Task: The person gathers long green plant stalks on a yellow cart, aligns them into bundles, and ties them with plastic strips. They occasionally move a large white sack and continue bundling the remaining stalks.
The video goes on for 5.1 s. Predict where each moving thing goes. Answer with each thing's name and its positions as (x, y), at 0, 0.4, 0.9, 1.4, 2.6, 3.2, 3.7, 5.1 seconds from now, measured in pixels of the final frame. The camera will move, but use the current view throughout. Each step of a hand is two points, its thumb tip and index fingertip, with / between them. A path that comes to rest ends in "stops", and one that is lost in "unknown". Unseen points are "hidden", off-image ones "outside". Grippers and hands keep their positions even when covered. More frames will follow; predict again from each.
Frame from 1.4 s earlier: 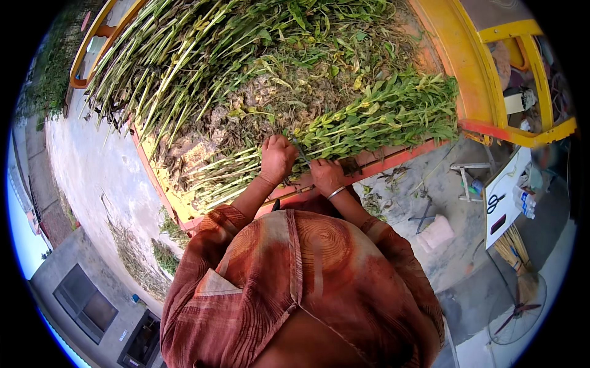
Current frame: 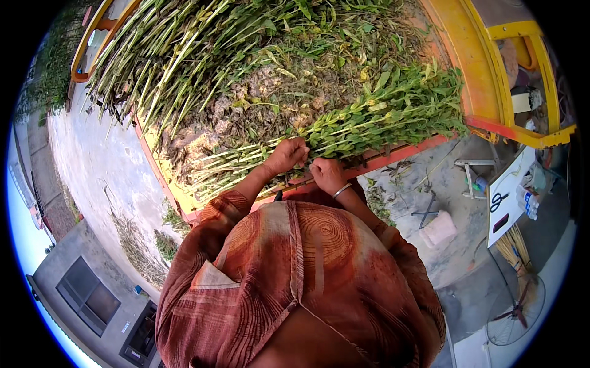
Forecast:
bundle of green sesame stalks: (315, 142) (316, 142) (318, 141) (317, 139) (317, 137) (321, 142) (316, 161) (307, 128)
pale blue plastic strip: (308, 158) (308, 153) (309, 154) (307, 153) (310, 149) (312, 154) (303, 163) (304, 134)
left hand: (309, 152)/(304, 157) (307, 159)/(304, 155) (311, 160)/(307, 154) (308, 159)/(304, 155) (305, 148)/(304, 148) (300, 153)/(295, 132) (296, 198)/(287, 169) (257, 171)/(256, 174)
right hand: (312, 166)/(317, 170) (310, 160)/(313, 167) (315, 156)/(314, 152) (313, 152)/(314, 153) (317, 148)/(317, 145) (327, 168)/(332, 165) (367, 154)/(330, 146) (322, 100)/(323, 95)

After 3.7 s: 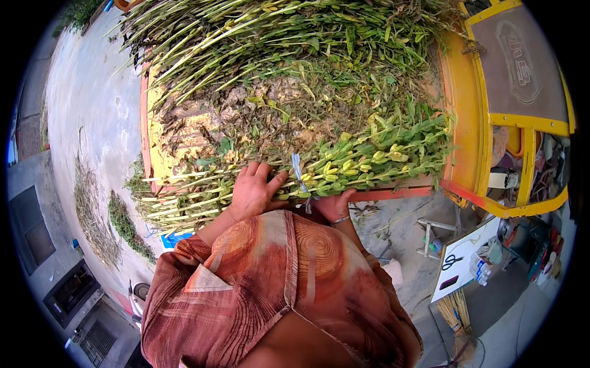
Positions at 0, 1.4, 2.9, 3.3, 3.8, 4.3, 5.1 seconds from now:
bundle of green sesame stalks: (309, 175) (307, 144) (316, 142) (325, 150) (328, 162) (323, 155) (323, 155)
pale blue plastic strip: (299, 172) (302, 148) (305, 153) (314, 165) (318, 168) (312, 161) (312, 161)
handful of loose leaves and plant debris: (295, 120) (295, 120) (295, 120) (295, 120) (295, 120) (295, 120) (283, 107)
left hand: (283, 201)/(286, 171) (246, 166)/(243, 168) (295, 132)/(284, 137) (309, 157)/(302, 156) (315, 172)/(312, 165) (240, 159)/(223, 154) (272, 122)/(259, 101)
right hand: (354, 184)/(321, 166) (330, 125)/(333, 121) (364, 81)/(364, 74) (353, 140)/(361, 139) (358, 85)/(366, 79) (314, 118)/(321, 106) (292, 122)/(303, 100)

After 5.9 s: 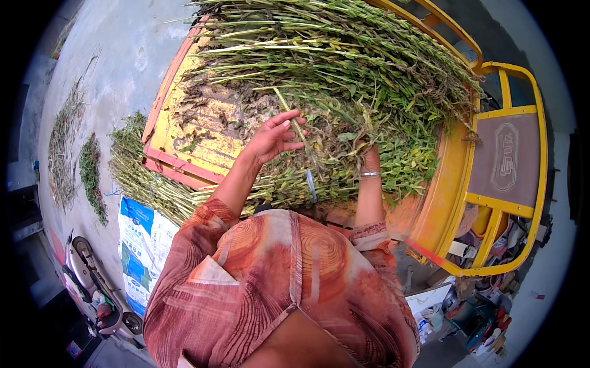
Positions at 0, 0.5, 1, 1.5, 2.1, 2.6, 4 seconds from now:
handful of loose leaves and plant debris: (360, 136) (397, 177) (405, 209) hidden hidden hidden hidden
single short green stalk: (293, 122) (305, 136) (304, 149) (304, 163) (340, 206) (347, 200) (339, 175)
left hand: (286, 123)/(295, 113) (281, 138)/(279, 127) (273, 143)/(270, 145) (294, 165)/(286, 168) (307, 195)/(310, 191) (302, 188)/(308, 186) (307, 179)/(307, 177)
right hand: (355, 139)/(359, 129) (407, 172)/(398, 163) (419, 196)/(410, 194) (329, 288)/(335, 277) (354, 198)/(350, 203) (362, 199)/(357, 200) (351, 169)/(351, 177)

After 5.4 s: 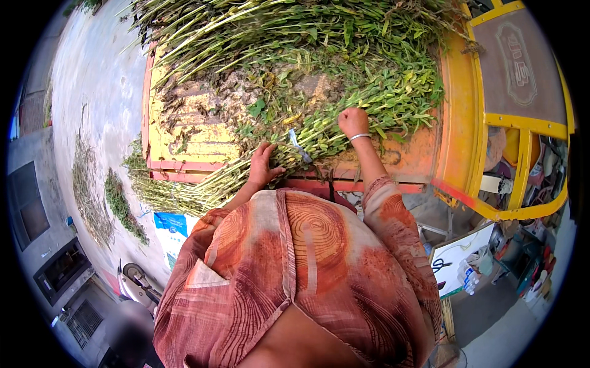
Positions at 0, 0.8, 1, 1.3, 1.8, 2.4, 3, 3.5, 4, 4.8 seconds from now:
bundle of green sesame stalks: (308, 143) (311, 142) (310, 144) (305, 147) (299, 126) stops
pale blue plastic strip: (299, 146) (298, 148) (300, 149) (289, 151) (285, 129) stops
left hand: (283, 171)/(274, 145) (284, 168)/(281, 131) (286, 170)/(283, 137) (270, 184)/(271, 151) (272, 164)/(273, 136) (264, 178)/(257, 163) (250, 173)/(247, 173) (256, 164)/(254, 168) (254, 150)/(248, 152) (239, 161)/(236, 164)
right hand: (343, 114)/(347, 122) (331, 151)/(326, 154) (338, 148)/(320, 152) (354, 157)/(319, 140) (330, 157)/(334, 150) (338, 112)/(343, 109) (303, 133)/(301, 127) (340, 135)/(340, 133) (304, 150)/(301, 146) (326, 125)/(330, 124)

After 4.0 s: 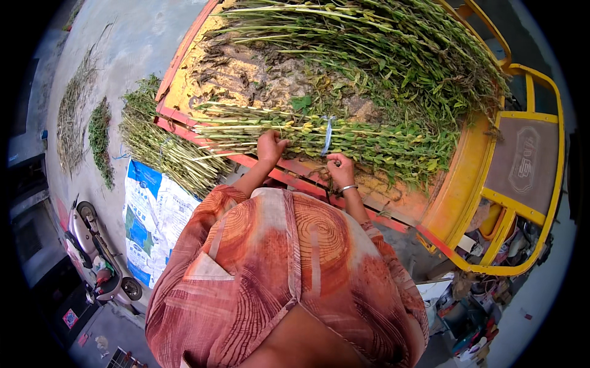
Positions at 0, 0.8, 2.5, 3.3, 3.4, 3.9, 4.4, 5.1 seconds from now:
small bunch of plucked leaves: hidden hidden hidden hidden hidden (292, 148) (296, 166) (300, 175)
left hand: (284, 140)/(278, 139) (268, 144)/(264, 146) (291, 117)/(281, 116) (317, 146)/(315, 146) (317, 145)/(310, 147) (295, 147)/(291, 151) (301, 159)/(296, 162) (309, 165)/(304, 166)
right hand: (330, 159)/(329, 155) (359, 146)/(362, 146) (364, 190)/(366, 189) (378, 185)/(379, 185) (384, 174)/(385, 174) (378, 127)/(378, 127) (415, 128)/(419, 136) (440, 172)/(435, 175)

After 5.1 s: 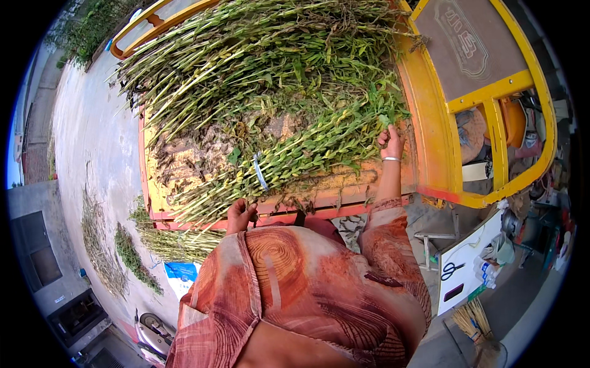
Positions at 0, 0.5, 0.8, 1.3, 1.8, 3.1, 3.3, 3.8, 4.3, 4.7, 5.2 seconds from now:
small bunch of plucked leaves: (253, 215) (334, 223) (354, 260) hidden hidden hidden hidden hidden hidden hidden hidden
white and green woven sack: hidden (490, 275) (490, 275) (490, 275) (490, 275) (490, 275) (490, 275) (490, 275) (490, 275) (490, 275) (497, 259)
left hand: (256, 203)/(253, 206) (314, 248)/(327, 226) (322, 275)/(327, 271) (299, 231)/(293, 233) (301, 241)/(298, 241) (371, 338)/(374, 334) (380, 328)/(382, 324) (413, 324)/(414, 321) (424, 320)/(424, 317) (449, 306)/(449, 303) (486, 303)/(485, 300)
right hand: (391, 126)/(388, 132) (321, 228)/(327, 220) (343, 268)/(347, 268) (325, 293)/(321, 297) (359, 293)/(360, 293) (340, 355)/(339, 357) (359, 353)/(358, 355) (404, 343)/(404, 345) (443, 329)/(443, 330) (482, 297)/(482, 296) (499, 254)/(495, 259)

